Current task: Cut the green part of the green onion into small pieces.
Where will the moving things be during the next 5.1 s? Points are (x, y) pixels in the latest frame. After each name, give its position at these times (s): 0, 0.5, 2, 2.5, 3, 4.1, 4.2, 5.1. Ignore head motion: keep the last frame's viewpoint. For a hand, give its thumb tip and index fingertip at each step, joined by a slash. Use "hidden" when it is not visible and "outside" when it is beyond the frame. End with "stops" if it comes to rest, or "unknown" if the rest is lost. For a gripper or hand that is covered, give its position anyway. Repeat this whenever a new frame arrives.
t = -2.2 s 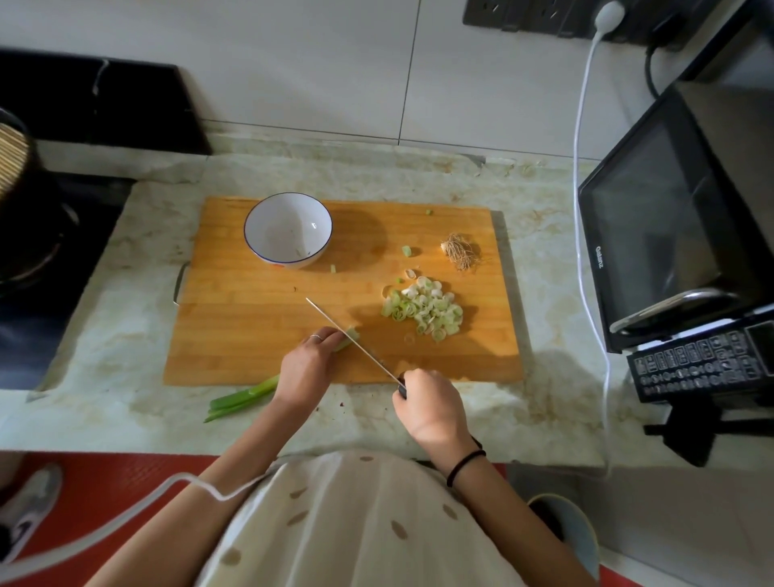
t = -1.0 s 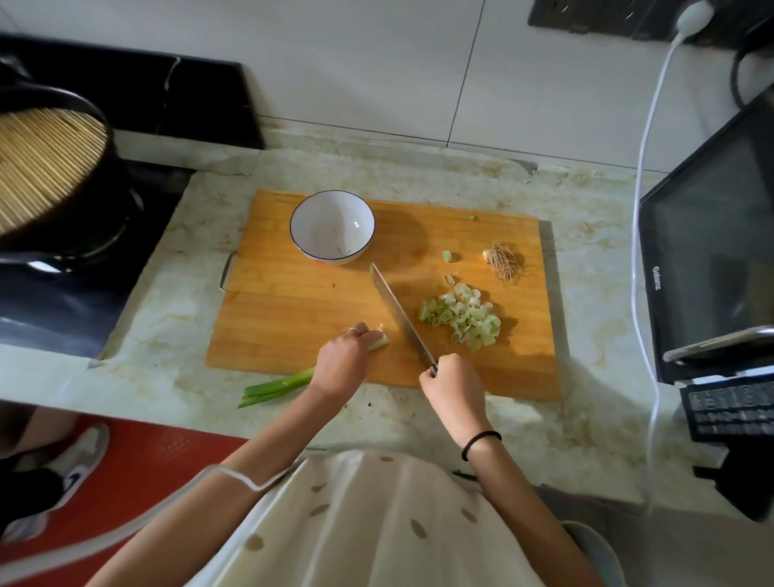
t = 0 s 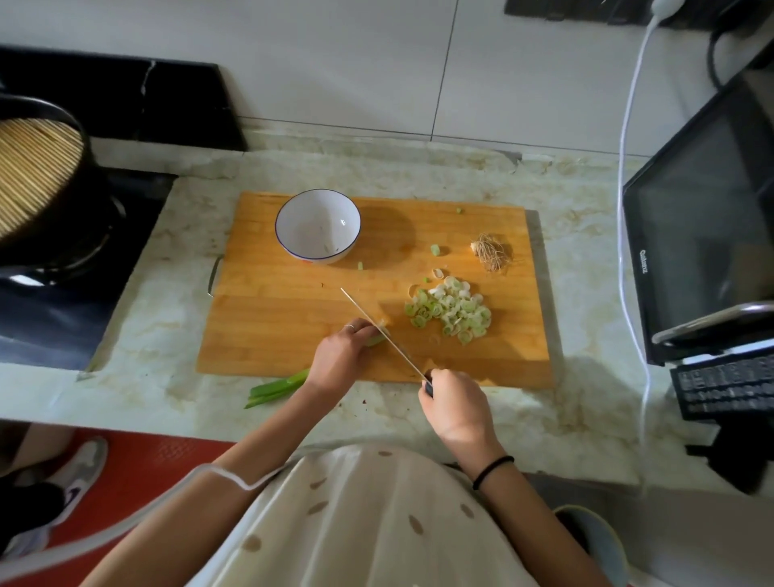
kitchen knife with black handle: (389, 340) (386, 338) (389, 331) (383, 330) (391, 315) (380, 339) (382, 333) (375, 316)
right hand: (427, 378)/(433, 393) (415, 379)/(420, 388) (421, 372)/(424, 384) (416, 371)/(416, 378) (416, 359)/(422, 375) (418, 379)/(417, 385) (415, 377)/(416, 384) (405, 358)/(408, 371)

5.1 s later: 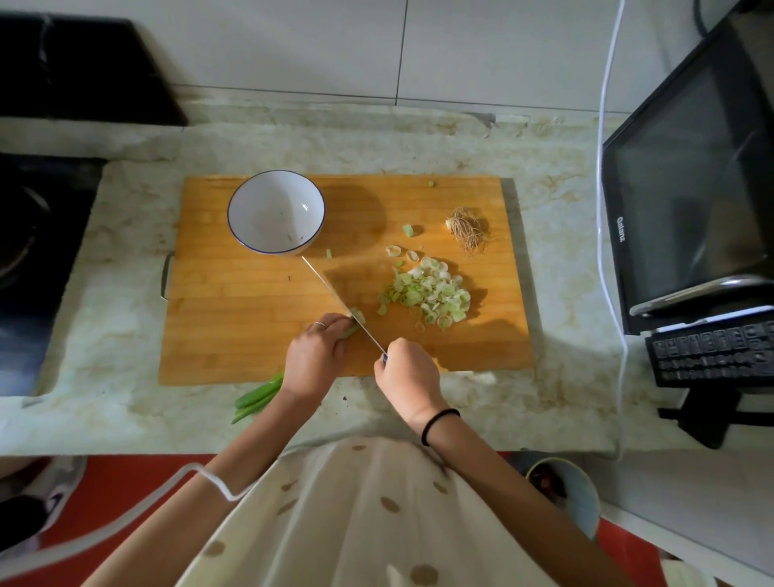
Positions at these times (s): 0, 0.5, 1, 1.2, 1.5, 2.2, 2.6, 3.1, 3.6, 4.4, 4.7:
kitchen knife with black handle: (348, 311) (389, 291) (371, 330) (372, 330) (366, 326) (363, 300) (371, 313) (363, 331) (356, 324) (372, 291) (361, 307)
left hand: (333, 349)/(350, 326) (340, 345)/(352, 321) (351, 341)/(357, 323) (351, 340)/(359, 323) (348, 337)/(360, 321) (350, 338)/(356, 321) (343, 347)/(349, 320) (344, 343)/(352, 327) (341, 342)/(349, 325) (343, 340)/(348, 324) (337, 349)/(344, 323)
right hand: (383, 353)/(387, 366) (413, 345)/(427, 368) (414, 372)/(417, 385) (415, 373)/(423, 393) (406, 369)/(408, 373) (394, 348)/(400, 360) (409, 358)/(417, 378) (403, 373)/(407, 387) (400, 365)/(398, 372) (407, 335)/(414, 353) (402, 350)/(413, 370)

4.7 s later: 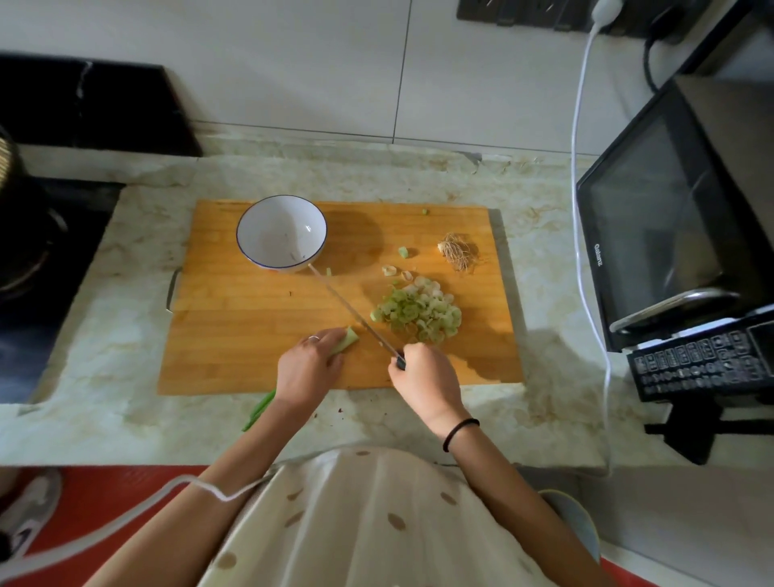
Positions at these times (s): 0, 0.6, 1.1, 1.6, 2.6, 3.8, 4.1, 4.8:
kitchen knife with black handle: (359, 317) (345, 336) (349, 327) (344, 319) (394, 312) (355, 354) (352, 348) (351, 324)
green onion stalk: (270, 398) (271, 398) (272, 400) (346, 341) (341, 348) (346, 345) stops
left hand: (335, 360)/(342, 335) (336, 365)/(342, 349) (336, 358)/(341, 341) (335, 359)/(343, 338) (333, 365)/(343, 342) (338, 373)/(350, 350) stops
right hand: (397, 359)/(407, 377) (384, 374)/(385, 383) (386, 371)/(387, 380) (377, 362)/(382, 367) (414, 363)/(423, 382) (396, 387)/(400, 399) (390, 382)/(394, 399) (386, 360)/(390, 371)

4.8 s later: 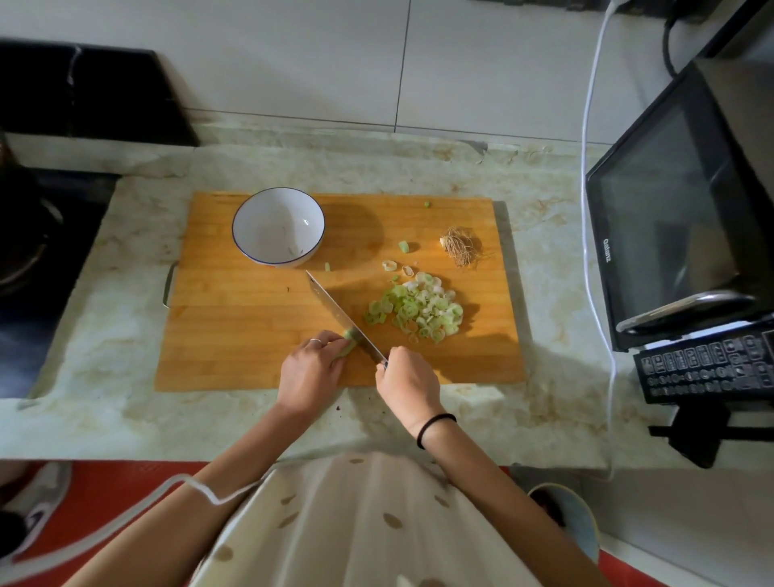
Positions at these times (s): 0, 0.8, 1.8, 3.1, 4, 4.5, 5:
kitchen knife with black handle: (348, 323) (364, 312) (357, 317) (352, 330) (345, 329) (349, 308) (389, 302)
left hand: (334, 369)/(348, 349) (345, 347)/(355, 333) (339, 347)/(351, 334) (339, 351)/(354, 336) (339, 364)/(357, 342) (332, 355)/(351, 337) (339, 354)/(352, 340)
right hand: (384, 360)/(388, 372) (398, 356)/(405, 374) (389, 355)/(392, 363) (387, 364)/(400, 383) (378, 361)/(382, 351) (374, 347)/(379, 357) (410, 344)/(419, 366)

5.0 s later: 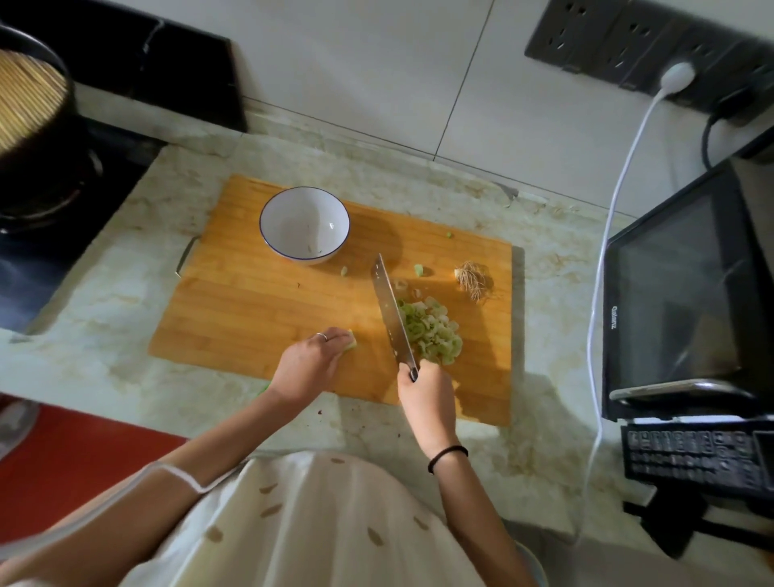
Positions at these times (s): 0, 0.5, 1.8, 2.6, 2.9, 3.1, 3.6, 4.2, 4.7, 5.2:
kitchen knife with black handle: (394, 318) (358, 346) (357, 320) (337, 343) (344, 335) (343, 330) (331, 316) (371, 340) (362, 347) (355, 341)
right hand: (406, 364)/(410, 388) (382, 385)/(390, 411) (376, 366)/(378, 381) (367, 384)/(369, 403) (367, 381)/(369, 393) (364, 377)/(368, 390) (352, 361)/(354, 371) (393, 387)/(401, 417) (389, 392)/(389, 410) (381, 388)/(383, 396)

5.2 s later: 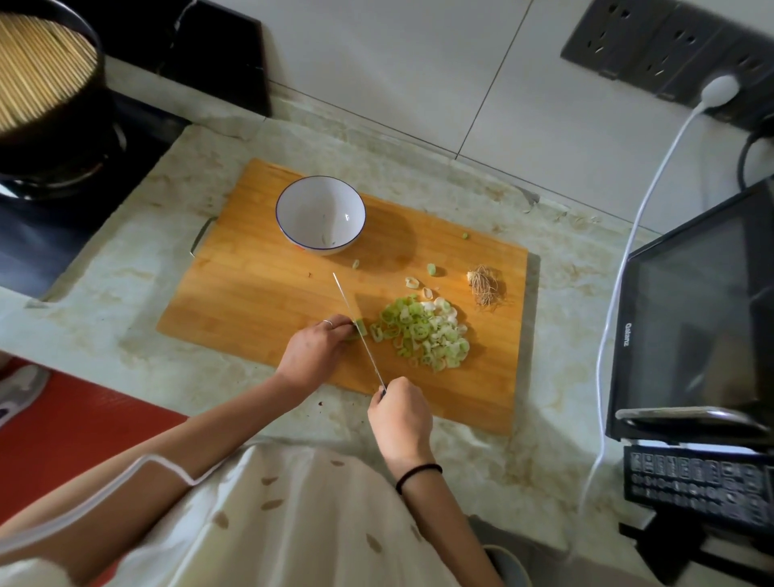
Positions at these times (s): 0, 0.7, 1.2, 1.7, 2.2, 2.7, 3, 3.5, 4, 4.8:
kitchen knife with black handle: (362, 336) (367, 313) (353, 342) (351, 339) (347, 317) (389, 326) (363, 344) (347, 343) (345, 322) (357, 343)
green onion stalk: (357, 329) (357, 331) (347, 335) stops
left hand: (337, 342)/(354, 329) (338, 344)/(354, 334) (330, 352)/(351, 335) (331, 350)/(352, 335) (330, 348)/(347, 335) (331, 350)/(344, 332) (329, 353)/(342, 337) (327, 358)/(344, 343) (326, 349)/(343, 335) (330, 349)/(352, 334)
right hand: (384, 385)/(384, 394) (381, 363)/(381, 378) (384, 383)/(389, 402) (376, 384)/(378, 394) (369, 368)/(369, 376) (404, 376)/(408, 403) (385, 387)/(388, 409) (377, 389)/(378, 398) (369, 372)/(369, 378) (385, 384)/(387, 406)

